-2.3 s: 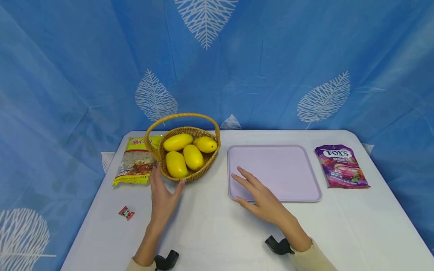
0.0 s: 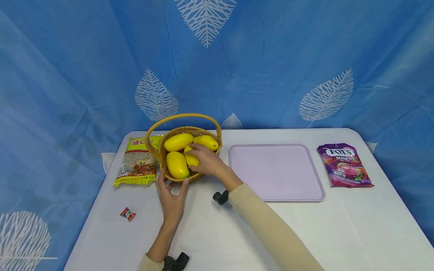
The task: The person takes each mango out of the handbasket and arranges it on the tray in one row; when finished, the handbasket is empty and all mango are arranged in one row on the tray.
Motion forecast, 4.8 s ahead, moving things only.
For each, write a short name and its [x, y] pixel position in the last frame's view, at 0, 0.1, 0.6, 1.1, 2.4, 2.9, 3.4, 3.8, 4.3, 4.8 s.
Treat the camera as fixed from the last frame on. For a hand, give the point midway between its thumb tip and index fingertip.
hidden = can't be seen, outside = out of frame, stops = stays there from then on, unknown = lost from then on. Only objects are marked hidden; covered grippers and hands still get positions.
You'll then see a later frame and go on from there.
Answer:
yellow mango: [193, 157] [192, 156] [192, 156] [192, 154] [210, 154] [230, 154] [239, 162] [240, 164] stops
right hand: [188, 161] [188, 161] [189, 160] [188, 158] [208, 157] [229, 160] [237, 165] [238, 166] stops

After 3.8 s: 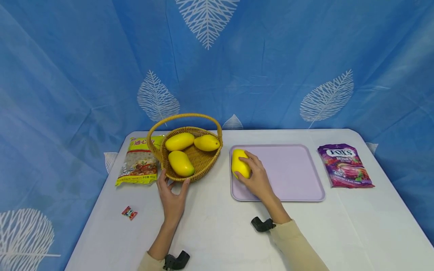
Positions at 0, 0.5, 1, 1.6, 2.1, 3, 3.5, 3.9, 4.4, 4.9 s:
yellow mango: [181, 163] [181, 163] [181, 163] [181, 163] [181, 163] [179, 162] [180, 162] [179, 162] [181, 157] [190, 149]
right hand: [239, 166] [240, 167] [241, 167] [219, 161] [192, 161] [177, 166] [177, 166] [178, 166] [179, 161] [188, 153]

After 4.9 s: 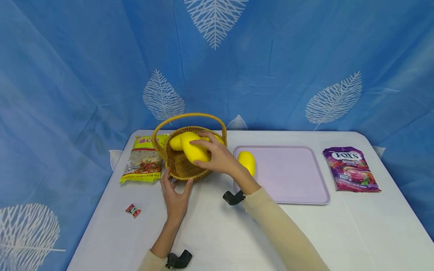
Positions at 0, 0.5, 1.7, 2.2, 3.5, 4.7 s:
yellow mango: [195, 149] [212, 143] [262, 155] [265, 165] [265, 169] [265, 168]
right hand: [193, 153] [213, 149] [262, 159] [265, 167] [266, 169] [235, 155]

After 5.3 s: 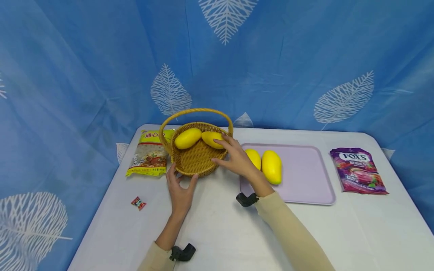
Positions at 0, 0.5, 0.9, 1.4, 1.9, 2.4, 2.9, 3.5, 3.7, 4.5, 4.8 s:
yellow mango: [214, 140] [210, 145] [201, 147] [200, 147] [201, 147] [201, 146] [202, 144] [208, 143] [216, 145] [263, 144] [281, 149]
right hand: [214, 151] [207, 147] [199, 148] [198, 150] [199, 151] [200, 150] [200, 149] [206, 150] [215, 153] [262, 153] [281, 157]

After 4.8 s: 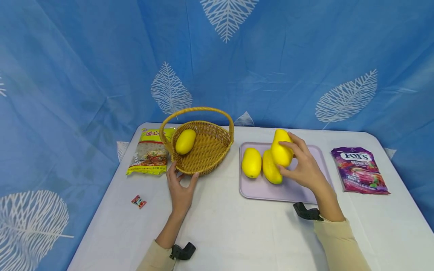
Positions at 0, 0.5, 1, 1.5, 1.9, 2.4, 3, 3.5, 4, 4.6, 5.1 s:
yellow mango: [282, 148] [293, 162] [293, 167] stops
right hand: [282, 156] [293, 167] [292, 173] [291, 176] [292, 176] [283, 165] [225, 158] [204, 153] [190, 149] [183, 151] [181, 156]

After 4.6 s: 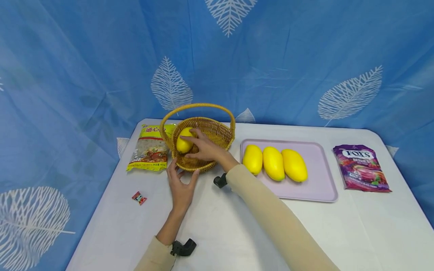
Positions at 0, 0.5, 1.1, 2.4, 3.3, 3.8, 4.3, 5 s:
yellow mango: [186, 140] [186, 146] [187, 146] [202, 142] [235, 139] [269, 138] [305, 143] [319, 161]
right hand: [183, 148] [182, 153] [184, 153] [202, 152] [236, 155] [269, 154] [303, 156] [317, 170]

